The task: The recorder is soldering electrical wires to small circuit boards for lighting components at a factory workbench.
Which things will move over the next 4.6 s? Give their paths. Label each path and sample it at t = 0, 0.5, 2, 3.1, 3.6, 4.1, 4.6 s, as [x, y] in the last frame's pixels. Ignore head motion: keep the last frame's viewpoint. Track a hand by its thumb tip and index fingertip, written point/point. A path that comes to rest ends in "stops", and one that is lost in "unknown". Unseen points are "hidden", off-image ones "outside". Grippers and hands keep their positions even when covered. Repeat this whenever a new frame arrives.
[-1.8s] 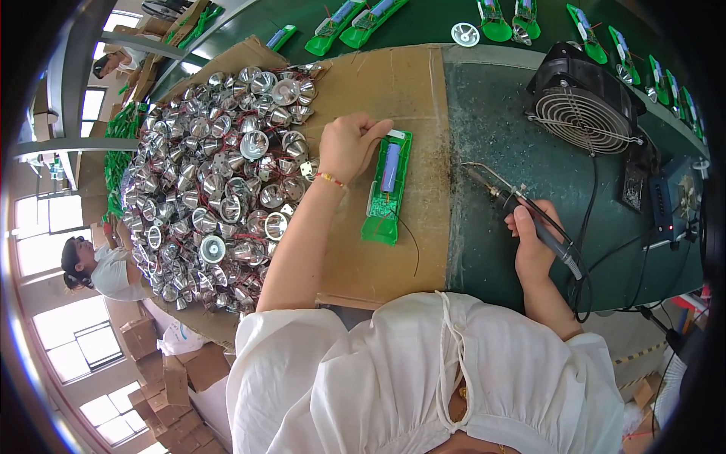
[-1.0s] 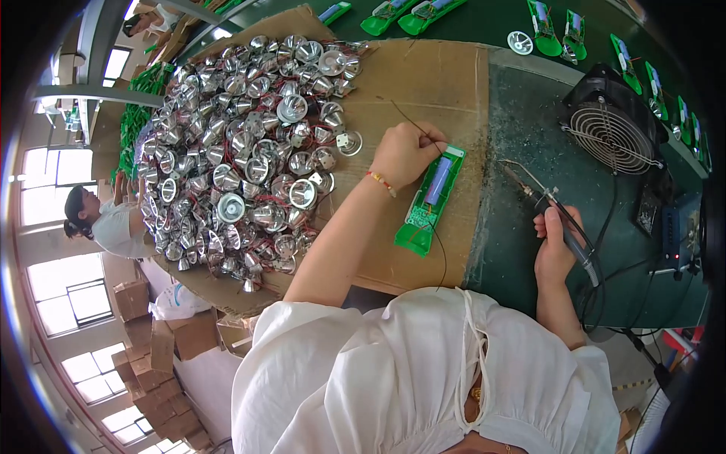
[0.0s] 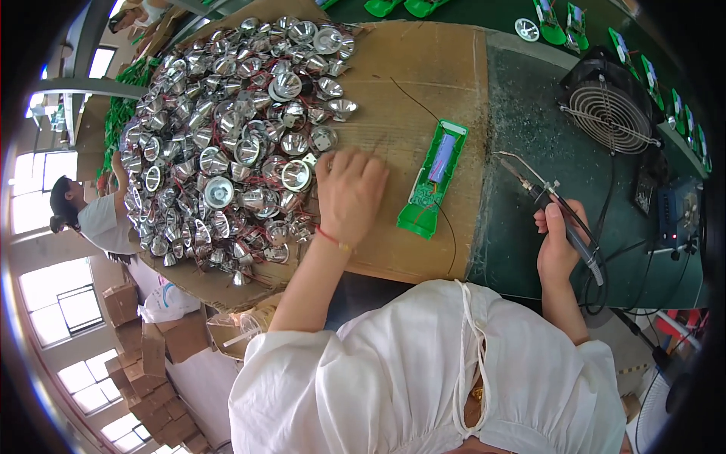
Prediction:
soldering iron with solder feeder: [558, 211] [537, 231] [515, 246] [502, 239] [513, 239] [555, 225] [554, 225]
green lamp housing with battery: [433, 179] [433, 179] [433, 179] [433, 179] [433, 179] [446, 166] [552, 22]
silver reflector cup with wires: [362, 157] [382, 195] hidden [396, 252] [396, 252] [406, 245] [518, 26]
left hand: [382, 165]/[373, 161] [389, 168]/[385, 162] [415, 213]/[411, 212] [418, 214]/[412, 214] [417, 213]/[411, 213] [413, 196]/[405, 200] outside
right hand: [552, 203]/[550, 199] [535, 225]/[535, 220] [507, 243]/[512, 237] [491, 232]/[496, 227] [507, 235]/[511, 227] [548, 220]/[551, 216] [538, 219]/[545, 216]

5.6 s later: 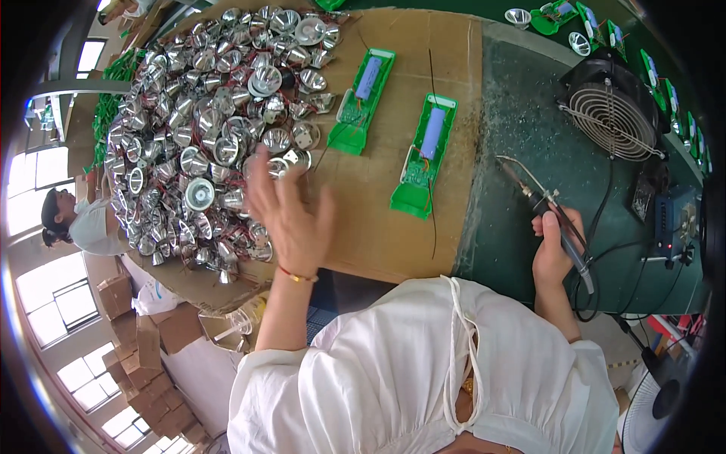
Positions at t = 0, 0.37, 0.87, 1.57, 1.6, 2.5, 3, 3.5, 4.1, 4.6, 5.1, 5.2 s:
soldering iron with solder feeder: [551, 216] [543, 226] [535, 235] [494, 237] [493, 237] [509, 238] [511, 241] [496, 235] [507, 236] [515, 241] stops
silver reflector cup with wires: hidden hidden hidden [383, 204] [383, 204] hidden hidden hidden [390, 228] [390, 225] hidden hidden
left hand: [334, 189]/[315, 166] [343, 224]/[339, 211] [325, 210]/[319, 198] [408, 191]/[401, 192] [408, 191]/[401, 192] [402, 189]/[395, 189] [416, 201]/[409, 191] [411, 191]/[402, 189] [411, 188]/[400, 189] [413, 186]/[401, 189] [407, 232]/[414, 218] [411, 232]/[415, 221]
right hand: [548, 211]/[549, 207] [540, 221]/[540, 214] [534, 231]/[535, 222] [483, 234]/[491, 226] [483, 233]/[491, 226] [502, 232]/[507, 224] [502, 234]/[507, 225] [486, 230]/[495, 220] [498, 233]/[506, 224] [506, 235]/[512, 226] [509, 236]/[514, 227] unknown

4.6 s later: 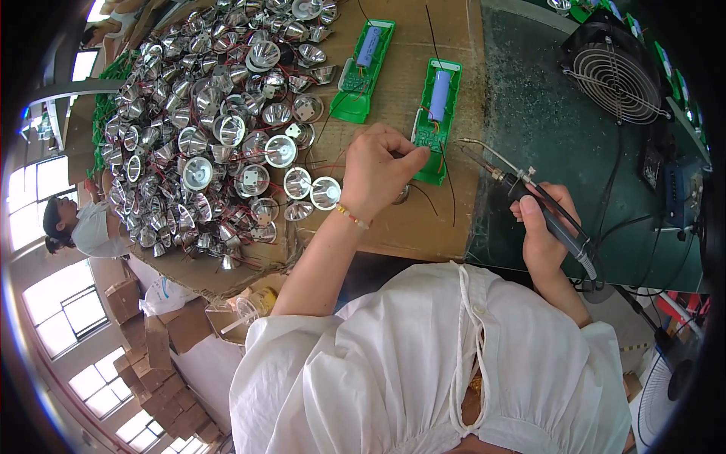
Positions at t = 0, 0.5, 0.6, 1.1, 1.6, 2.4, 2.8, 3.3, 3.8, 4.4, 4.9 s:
soldering iron with solder feeder: [533, 203] [533, 204] [530, 203] [519, 199] [515, 191] [508, 190] [515, 191] [524, 198] [513, 198] [527, 196] [544, 202]
left hand: [423, 152]/[411, 156] [419, 200]/[427, 184] [424, 200]/[427, 188] [408, 157]/[402, 156] [405, 154]/[401, 157] [408, 152]/[401, 156] [407, 152]/[400, 155] [418, 183]/[416, 174] [424, 157]/[420, 153] stops

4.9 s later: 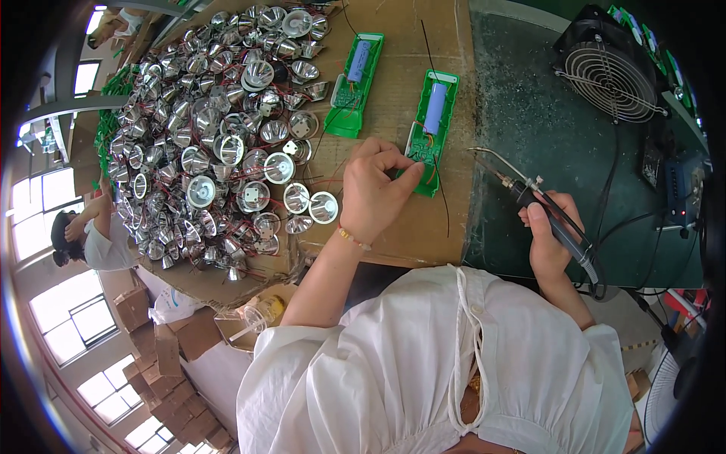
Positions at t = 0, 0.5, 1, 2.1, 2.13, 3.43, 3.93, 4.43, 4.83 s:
soldering iron with solder feeder: [539, 209] [555, 211] [558, 212] [579, 214] [580, 214] [534, 230] [493, 217] [494, 214] [500, 217]
green lamp housing with battery: [430, 132] [430, 132] [428, 125] outside stops
green lamp housing with battery: hidden hidden hidden outside outside [428, 149] stops
silver reflector cup with wires: hidden hidden hidden hidden hidden [292, 202] [322, 212] [353, 222] [377, 231]
left hand: [417, 168]/[410, 165] [413, 174]/[406, 168] [425, 161]/[393, 168] outside outside [352, 182]/[347, 182] [398, 184]/[391, 185] [398, 183]/[391, 186] [391, 183]/[386, 186]
right hand: [531, 203]/[536, 196] [548, 204]/[550, 197] [550, 203]/[553, 196] [568, 207]/[575, 202] [569, 207]/[576, 202] [525, 224]/[528, 209] [482, 215]/[488, 205] [489, 207]/[491, 200] [492, 213]/[496, 204]

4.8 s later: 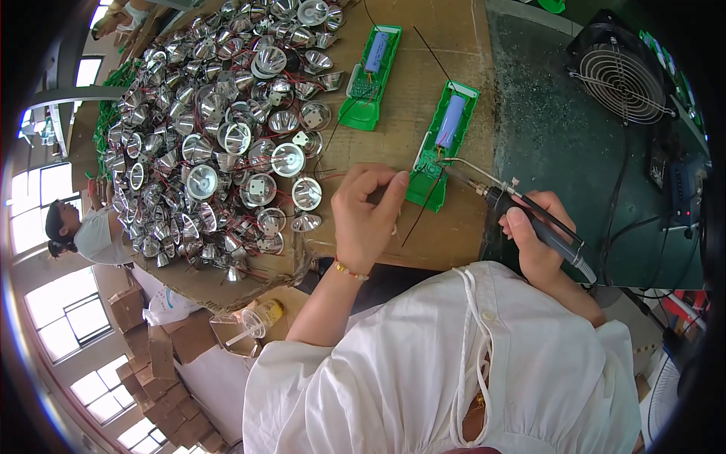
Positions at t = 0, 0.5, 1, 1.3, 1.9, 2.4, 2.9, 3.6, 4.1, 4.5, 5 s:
soldering iron with solder feeder: [520, 215] [516, 218] [529, 217] [538, 208] [572, 192] [579, 186] [574, 189] [560, 205] [531, 200] [523, 192] [522, 193]
green lamp housing with battery: [370, 78] [370, 78] [370, 78] [370, 78] [402, 93] [430, 107] [446, 126] stops
green lamp housing with battery: [444, 145] [444, 145] [444, 145] [444, 145] outside outside stops
silver reflector cup with wires: [391, 228] hidden hidden hidden [471, 11] outside stops
left hand: [406, 178]/[401, 181] [421, 180]/[415, 179] [421, 179]/[415, 180] [418, 177]/[411, 177] outside [447, 85]/[431, 47] [304, 74]/[281, 88] [382, 135]/[385, 139] [426, 160]/[421, 158] stops
right hand: [512, 210]/[515, 202] [504, 212]/[512, 206] [521, 212]/[526, 203] [532, 201]/[534, 195] [562, 180]/[561, 178] [576, 174]/[572, 171] [571, 176]/[568, 172] [552, 194]/[550, 187] [515, 199]/[523, 187] [510, 187]/[517, 179] [509, 189]/[516, 182]

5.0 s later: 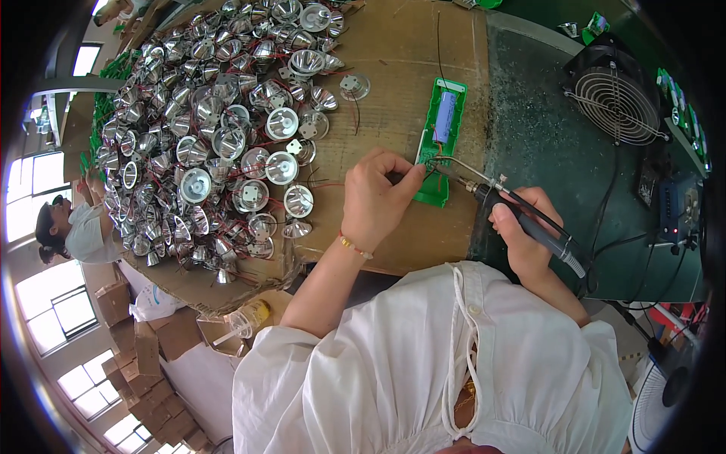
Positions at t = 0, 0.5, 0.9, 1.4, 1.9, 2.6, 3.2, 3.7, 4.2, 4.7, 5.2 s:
soldering iron with solder feeder: [508, 209] [521, 214] [518, 211] [513, 213] [514, 215] [555, 214] [556, 214] [561, 204] [562, 205] [543, 211] [521, 191]
green lamp housing with battery: [439, 142] [439, 142] [439, 142] [439, 142] [439, 142] [439, 142] [546, 0] stops
green lamp housing with battery: outside outside outside outside outside outside outside [454, 34] [431, 116] stops
silver reflector cup with wires: hidden hidden hidden hidden hidden [395, 215] [507, 1] stops
left hand: [418, 168]/[409, 173] [417, 168]/[406, 173] [428, 175]/[418, 169] [424, 175]/[415, 173] [425, 177]/[416, 176] [398, 181]/[393, 183] outside [435, 76]/[421, 84] [360, 110]/[366, 96] [407, 156]/[404, 150] [422, 149]/[415, 155]
right hand: [496, 205]/[504, 198] [512, 208]/[515, 199] [507, 208]/[512, 201] [502, 210]/[507, 203] [498, 212]/[506, 208] [546, 204]/[550, 201] [537, 204]/[541, 202] [551, 195]/[554, 192] [552, 192]/[554, 190] [527, 202]/[534, 192] [509, 185]/[516, 179]

